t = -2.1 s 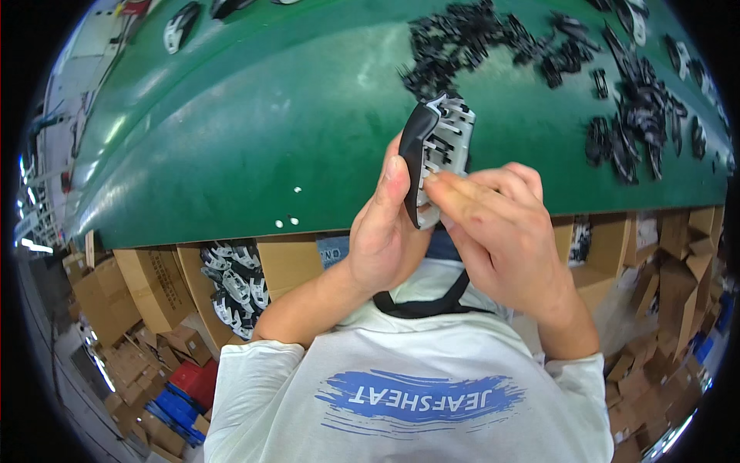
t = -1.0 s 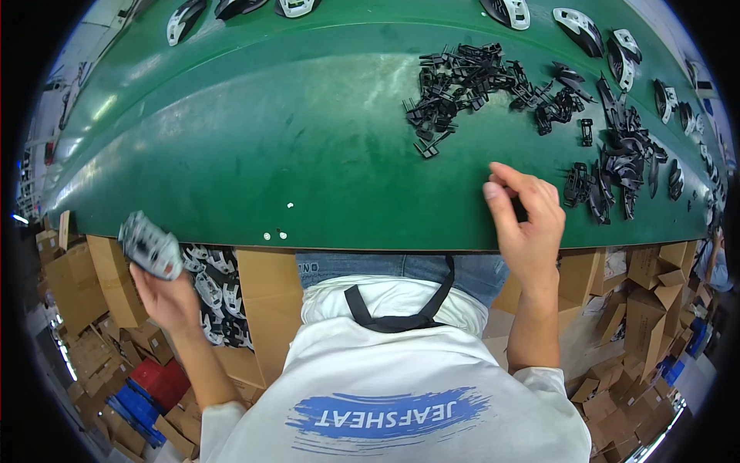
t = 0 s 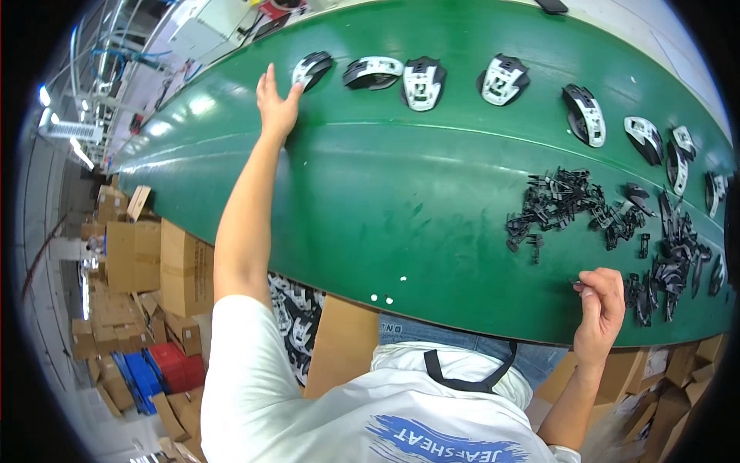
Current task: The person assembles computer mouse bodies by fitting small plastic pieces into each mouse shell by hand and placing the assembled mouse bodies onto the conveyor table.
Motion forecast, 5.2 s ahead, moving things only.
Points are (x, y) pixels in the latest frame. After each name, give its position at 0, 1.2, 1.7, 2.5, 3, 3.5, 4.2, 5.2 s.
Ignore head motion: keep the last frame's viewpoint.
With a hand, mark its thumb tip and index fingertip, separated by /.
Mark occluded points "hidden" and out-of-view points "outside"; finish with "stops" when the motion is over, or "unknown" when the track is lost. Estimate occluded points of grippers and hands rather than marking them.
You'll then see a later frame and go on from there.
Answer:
black and white mouse shell: (311, 69) (506, 290) (517, 297) (511, 303) (505, 310) (507, 315) (509, 315) (508, 305)
small black plastic clip: (577, 286) (511, 290) (519, 302) (515, 303) (508, 309) (508, 314) hidden hidden
left hand: (296, 87)/(268, 70) (476, 289)/(509, 259) (492, 293)/(522, 267) (488, 285)/(523, 272) (486, 300)/(515, 281) (488, 305)/(515, 285) (496, 312)/(520, 282) (493, 311)/(514, 268)
right hand: (583, 289)/(584, 276) (514, 292)/(536, 297) (528, 310)/(538, 314) (521, 315)/(531, 319) (518, 328)/(525, 329) (514, 333)/(522, 330) (520, 322)/(531, 336) (483, 369)/(504, 332)

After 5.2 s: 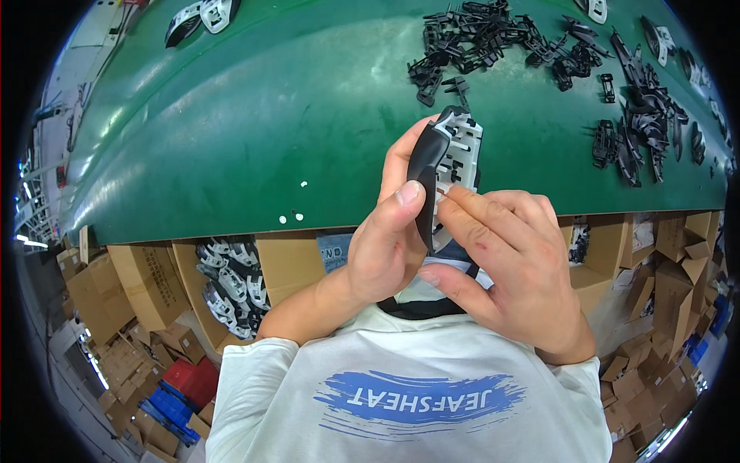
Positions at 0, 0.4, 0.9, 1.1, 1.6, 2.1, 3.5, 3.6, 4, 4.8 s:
black and white mouse shell: (443, 176) (432, 179) (182, 271) (205, 305) hidden hidden hidden hidden hidden hidden
black and white mouse shell: (183, 24) (183, 24) (183, 24) (183, 24) (183, 24) (183, 24) (427, 158) (432, 180) (424, 184) (445, 188)
small black plastic clip: hidden hidden hidden (477, 86) (519, 95) (524, 121) (499, 117) (454, 130) (450, 189) (450, 186)
left hand: (411, 182)/(436, 125) (412, 200)/(419, 124) (171, 285)/(166, 258) (206, 301)/(192, 301) (198, 251)/(185, 251) (170, 49)/(146, 23) (392, 244)/(418, 109) (365, 156)/(446, 123) (363, 160)/(434, 118) (405, 166)/(448, 129)
right hand: (435, 272)/(446, 213) (434, 265)/(431, 219) (477, 93)/(488, 78) (480, 96)/(483, 73) (522, 102)/(525, 97) (532, 127)/(536, 118) (503, 114)/(500, 95) (469, 147)/(468, 134) (467, 188)/(481, 180) (460, 189)/(471, 180)

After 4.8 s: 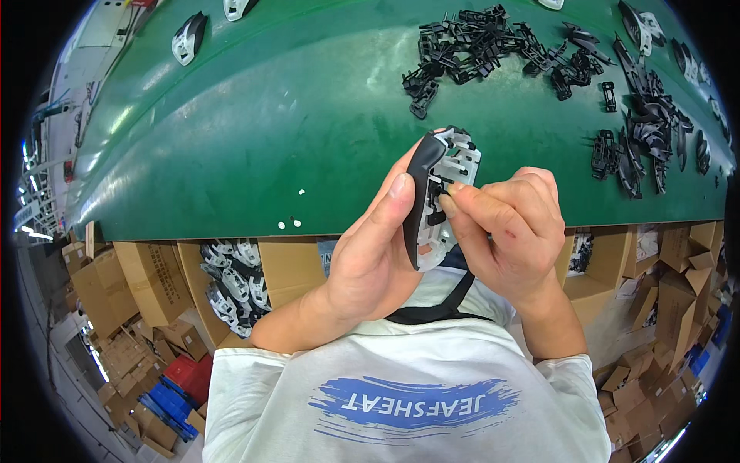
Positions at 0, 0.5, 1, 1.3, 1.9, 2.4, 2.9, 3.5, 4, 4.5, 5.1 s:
black and white mouse shell: (441, 198) (447, 206) (446, 203) (437, 198) (430, 200) (419, 173) (419, 192) (214, 275) hidden hidden hidden
black and white mouse shell: (188, 38) (188, 38) (188, 38) (188, 38) (188, 38) (188, 38) (188, 38) (188, 38) (188, 38) (188, 38) (309, 92)
small black plastic clip: (438, 199) (446, 197) (442, 196) (424, 191) (417, 184) (411, 178) hidden hidden hidden hidden hidden
small black plastic clip: hidden hidden hidden hidden hidden hidden hidden (444, 90) (471, 100) (510, 117) (497, 154)
left hand: (392, 180)/(438, 142) (404, 188)/(447, 151) (403, 190)/(448, 149) (380, 183)/(432, 140) (402, 213)/(425, 143) (380, 187)/(409, 123) (394, 225)/(409, 135) (187, 292)/(183, 271) (249, 269)/(231, 263) (171, 63)/(143, 66) (232, 89)/(288, 47)
right hand: (449, 201)/(458, 194) (453, 204)/(461, 198) (457, 206)/(464, 198) (452, 256)/(454, 218) (423, 286)/(432, 234) (412, 259)/(419, 218) (423, 271)/(424, 235) (445, 98)/(455, 83) (478, 110)/(479, 93) (519, 123)/(520, 118) (500, 160)/(509, 143)

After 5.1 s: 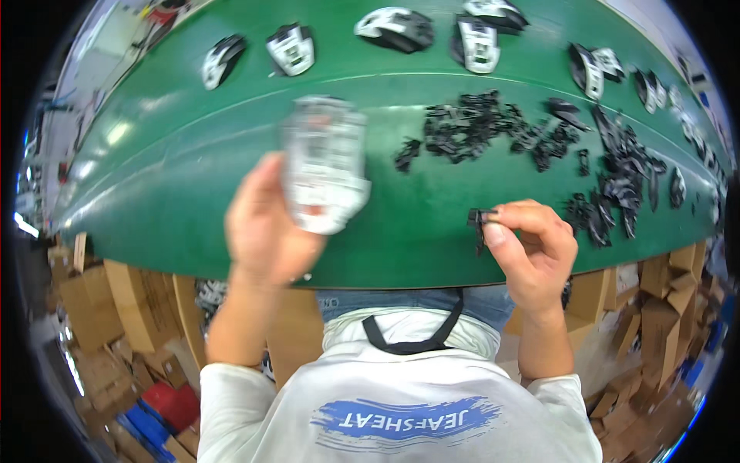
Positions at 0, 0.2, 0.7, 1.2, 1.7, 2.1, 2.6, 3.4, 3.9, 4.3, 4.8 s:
black and white mouse shell: (325, 164) (424, 213) (458, 240) (452, 241) (454, 242) (444, 239) (437, 232) (271, 251) (213, 345) hidden hidden
black and white mouse shell: (223, 60) (223, 60) (223, 60) (223, 60) (223, 60) (223, 60) (223, 60) (223, 60) (223, 60) (223, 60) (171, 82)
small black plastic clip: (478, 226) (439, 239) (462, 238) (452, 238) (445, 235) (438, 232) (431, 229) hidden hidden hidden hidden
small black plastic clip: hidden hidden hidden hidden hidden hidden hidden hidden (397, 149) (457, 161) (507, 189)
left hand: (259, 156)/(309, 121) (362, 196)/(423, 160) (424, 233)/(460, 186) (417, 239)/(457, 192) (425, 254)/(454, 187) (426, 261)/(441, 188) (368, 214)/(433, 179) (220, 265)/(246, 216) (224, 346)/(207, 337) (159, 200)/(147, 192) (162, 97)/(157, 95)
right hand: (480, 230)/(487, 218) (451, 244)/(463, 232) (470, 238)/(483, 233) (470, 248)/(474, 238) (444, 314)/(452, 271) (433, 311)/(439, 279) (426, 300)/(440, 278) (464, 186)/(472, 175) (399, 171)/(417, 146) (462, 173)/(466, 155) (517, 206)/(522, 192)

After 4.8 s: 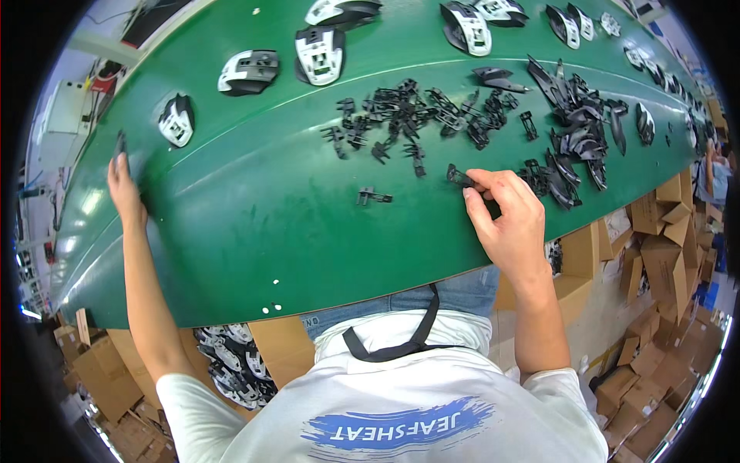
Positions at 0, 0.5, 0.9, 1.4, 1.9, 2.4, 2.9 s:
black and white mouse shell: (120, 148) (201, 232) (267, 211) (320, 235) (396, 229) stops
small black plastic clip: (459, 177) (465, 185) (484, 165) (429, 232) (401, 234) (396, 236) (390, 236)
left hand: (121, 157)/(117, 155) (175, 253)/(186, 223) (218, 222)/(227, 169) (250, 240)/(296, 191) (336, 247)/(399, 202) (352, 244)/(402, 204) (355, 242)/(403, 208)
right hand: (474, 193)/(477, 176) (474, 194)/(484, 193) (489, 169)/(497, 162) (449, 237)/(445, 222) (419, 233)/(431, 229) (404, 224)/(418, 227) (412, 232)/(419, 236)

